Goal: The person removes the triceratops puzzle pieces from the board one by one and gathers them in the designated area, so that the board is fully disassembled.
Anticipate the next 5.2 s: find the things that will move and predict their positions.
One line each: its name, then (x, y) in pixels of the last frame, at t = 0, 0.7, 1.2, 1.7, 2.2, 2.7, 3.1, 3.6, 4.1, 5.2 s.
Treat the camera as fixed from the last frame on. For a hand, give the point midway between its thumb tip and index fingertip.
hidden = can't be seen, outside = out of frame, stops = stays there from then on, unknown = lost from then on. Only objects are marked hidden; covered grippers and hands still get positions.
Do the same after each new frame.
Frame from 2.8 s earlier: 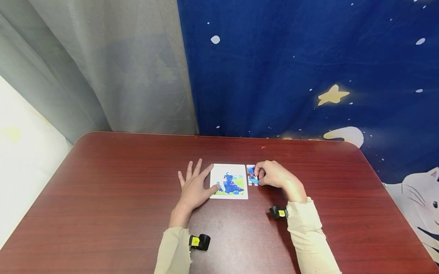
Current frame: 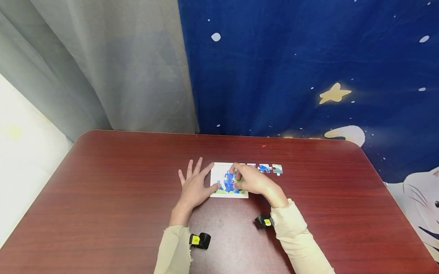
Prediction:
dark blue center puzzle piece: (230, 180) (230, 179) (229, 179) (231, 175) (256, 171) (266, 177) (267, 181) (267, 181) (267, 181) hidden
right hand: (228, 181) (228, 181) (227, 180) (230, 177) (255, 172) (266, 180) (266, 183) (266, 184) (267, 183) (244, 181)

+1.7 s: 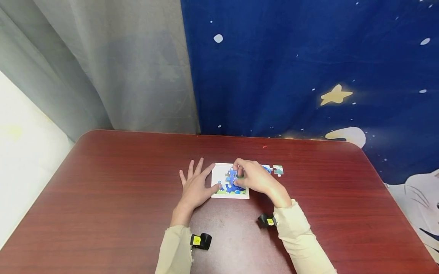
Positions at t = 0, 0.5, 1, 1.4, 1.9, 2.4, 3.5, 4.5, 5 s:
dark blue center puzzle piece: (232, 176) (257, 172) (268, 178) (268, 181) (269, 182) (268, 182) hidden hidden hidden
right hand: (232, 177) (256, 173) (268, 181) (268, 184) (267, 185) (268, 184) (246, 181) (239, 182) (239, 182)

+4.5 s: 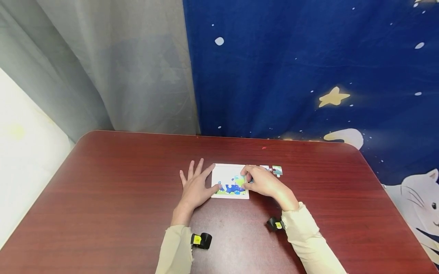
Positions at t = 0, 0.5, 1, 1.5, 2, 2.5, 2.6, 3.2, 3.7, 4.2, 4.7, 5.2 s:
pale green right-edge puzzle piece: (241, 181) (240, 181) (240, 181) (240, 180) (249, 177) (270, 172) (274, 172) (281, 176) (281, 180) stops
right hand: (238, 182) (238, 182) (238, 182) (238, 182) (248, 178) (269, 174) (272, 174) (281, 179) (281, 183) (280, 184) (279, 181) (252, 185)

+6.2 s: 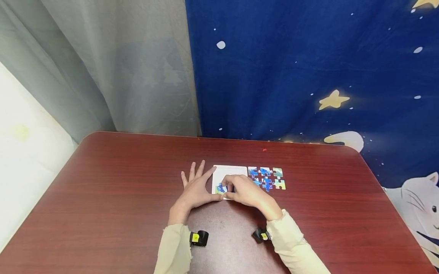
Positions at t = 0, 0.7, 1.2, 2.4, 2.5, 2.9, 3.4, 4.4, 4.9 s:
green and blue corner puzzle piece: (220, 190) (220, 190) (221, 190) (222, 188) (228, 185) (258, 186) (256, 196) (255, 196) hidden
right hand: (219, 191) (220, 192) (219, 192) (223, 189) (229, 187) (256, 191) (257, 199) (249, 198) (231, 199)

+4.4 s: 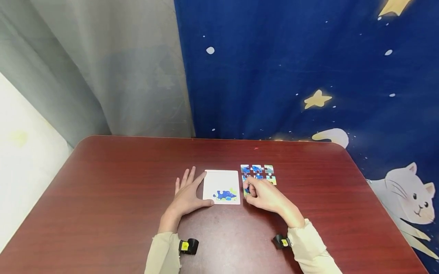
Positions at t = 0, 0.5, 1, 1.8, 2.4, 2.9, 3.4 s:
blue bottom-edge puzzle piece: (222, 196) (222, 196) (222, 196) (222, 196) (222, 196) (244, 185) (263, 188)
right hand: (241, 193) (224, 195) (223, 197) (223, 197) (223, 196) (245, 186) (264, 189)

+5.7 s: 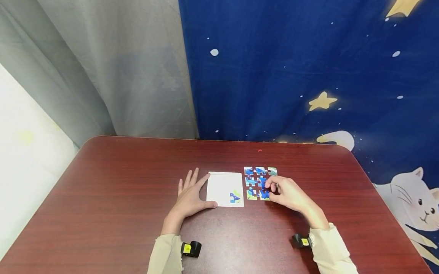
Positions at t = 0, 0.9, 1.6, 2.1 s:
corner puzzle piece with blue tail: (236, 199) (236, 198) (236, 198) (266, 185)
right hand: (264, 193) (233, 201) (234, 200) (259, 189)

